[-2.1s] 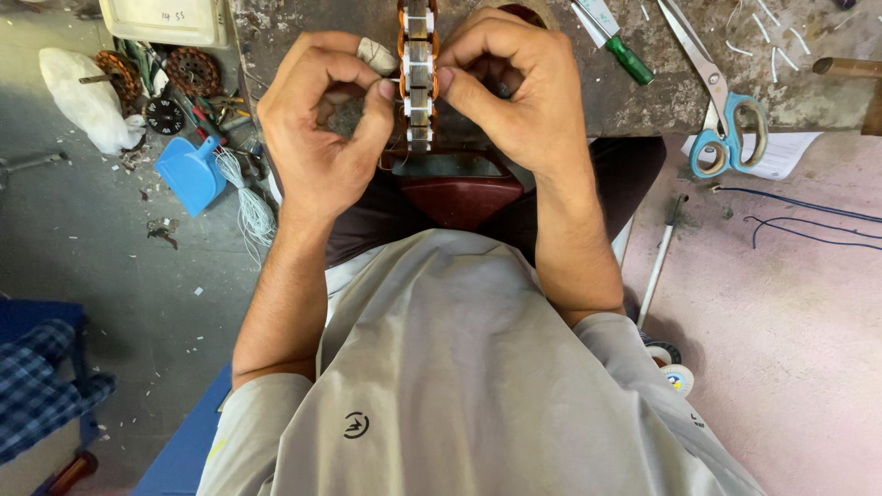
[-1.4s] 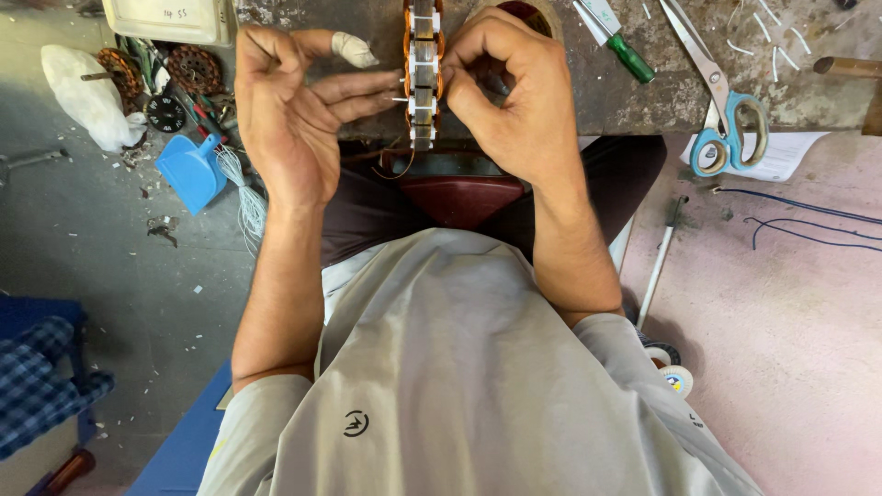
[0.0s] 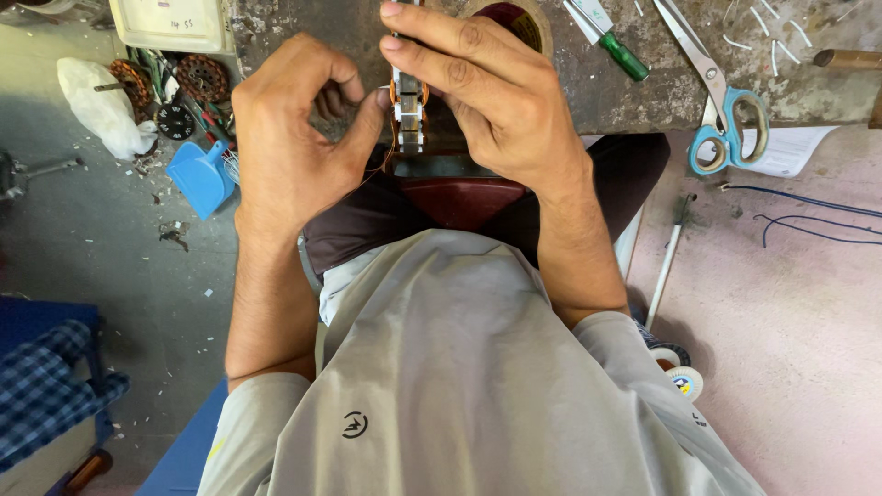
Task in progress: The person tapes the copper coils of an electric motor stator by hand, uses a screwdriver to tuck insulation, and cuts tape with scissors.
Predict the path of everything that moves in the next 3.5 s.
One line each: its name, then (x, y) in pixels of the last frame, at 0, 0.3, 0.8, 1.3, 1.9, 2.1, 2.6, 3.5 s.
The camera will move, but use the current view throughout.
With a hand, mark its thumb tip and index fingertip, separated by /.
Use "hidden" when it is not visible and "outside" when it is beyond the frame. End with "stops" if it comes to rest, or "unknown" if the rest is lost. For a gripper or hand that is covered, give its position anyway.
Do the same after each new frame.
left hand: (376, 95)/(347, 101) (374, 93)/(340, 109) (343, 87)/(312, 88) (381, 153)/(334, 105) (397, 159)/(381, 155) (385, 143)/(373, 138) (390, 123)/(378, 109) (436, 134)/(426, 66)
right hand: (428, 74)/(391, 43) (432, 74)/(391, 43) (434, 89)/(401, 42) (433, 79)/(402, 34) (434, 83)/(392, 42) (430, 85)/(386, 42) (451, 91)/(449, 51) (466, 98)/(475, 96)

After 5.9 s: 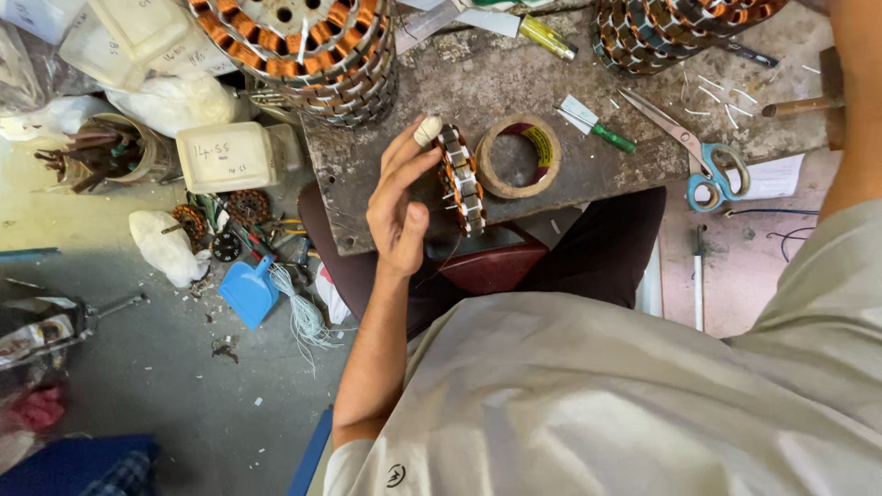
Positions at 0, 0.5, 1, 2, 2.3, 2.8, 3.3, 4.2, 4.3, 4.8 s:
motor stator with copper coils: (462, 179) (481, 171) stops
white insulation sleeve: hidden (536, 176) (498, 197) (498, 195) (497, 194) (504, 194) stops
left hand: (423, 207)/(439, 154) (460, 201)/(453, 147) (469, 206)/(461, 150) (470, 209)/(461, 153) (473, 209)/(462, 151) (473, 207)/(463, 150) (475, 208)/(464, 153) (484, 211)/(469, 151) stops

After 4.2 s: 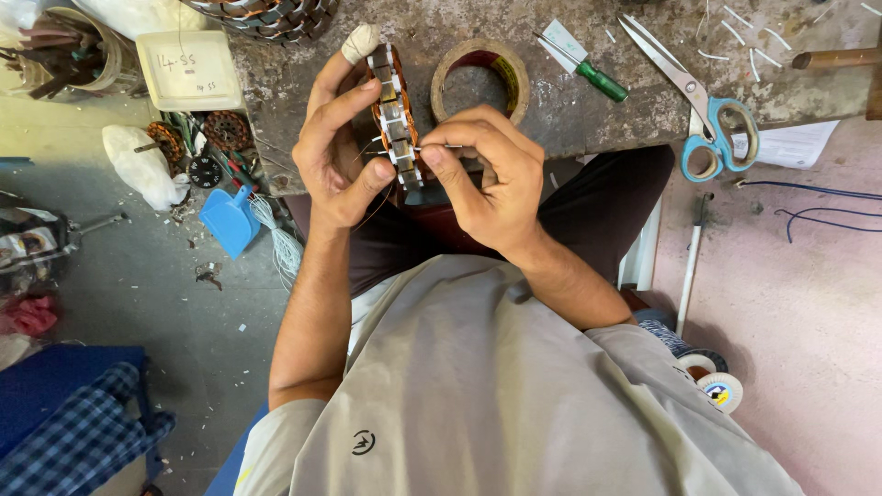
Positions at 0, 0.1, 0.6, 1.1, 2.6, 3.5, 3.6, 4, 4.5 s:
green-handled screwdriver: (586, 70) (586, 70) (586, 70) (586, 70) (586, 74) (469, 169) (464, 167) (454, 160) (425, 170)
white insulation sleeve: (438, 146) (440, 143) (441, 144) hidden (693, 474) stops
left hand: (391, 168)/(377, 87) (392, 168)/(378, 88) (390, 166)/(378, 87) (390, 167)/(378, 88) (374, 169)/(363, 86) (365, 172)/(347, 90) (364, 172)/(347, 91) (368, 174)/(358, 99) (407, 187)/(374, 99)
right hand: (430, 147)/(433, 138) (434, 144)/(435, 134) (430, 148)/(436, 131) (423, 144)/(432, 133) (601, 95)/(613, 85) (498, 174)/(496, 157) (492, 172)/(490, 156) (479, 162)/(476, 145) (453, 177)/(447, 152)

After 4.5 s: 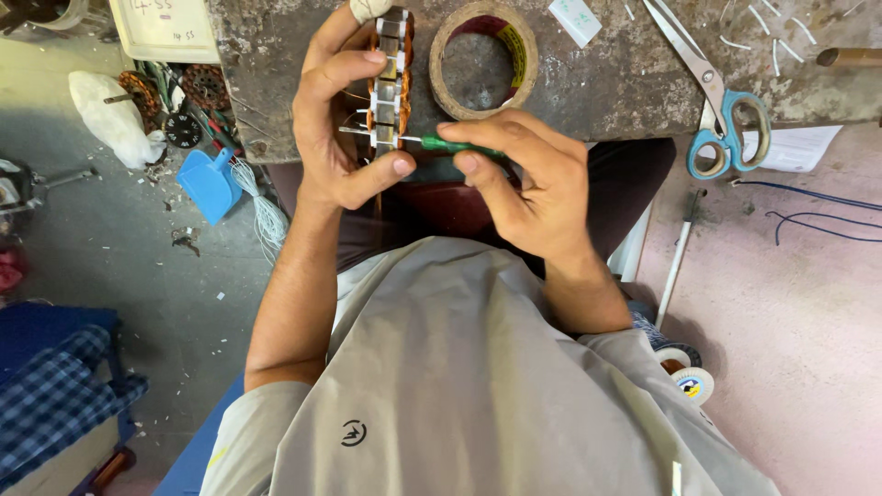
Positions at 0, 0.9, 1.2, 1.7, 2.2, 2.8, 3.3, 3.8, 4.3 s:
green-handled screwdriver: (431, 143) (592, 25) stops
white insulation sleeve: (677, 479) (677, 479) (681, 483) (474, 141) (429, 124) (391, 130) (377, 127) (413, 122) (413, 120)
left hand: (408, 161)/(377, 56) (396, 150)/(386, 49) (402, 150)/(384, 49) (388, 141)/(377, 51) (385, 138)/(376, 47) (389, 140)/(381, 48) (381, 150)/(342, 62) (422, 159)/(402, 149) (405, 148)/(390, 148)
right hand: (460, 153)/(456, 125) (549, 102)/(577, 65) (666, 416)/(654, 379) (500, 142)/(516, 137) (445, 123)/(453, 116) (434, 128)/(444, 116) (422, 137)/(426, 111) (425, 166)/(425, 149) (431, 161)/(439, 144)

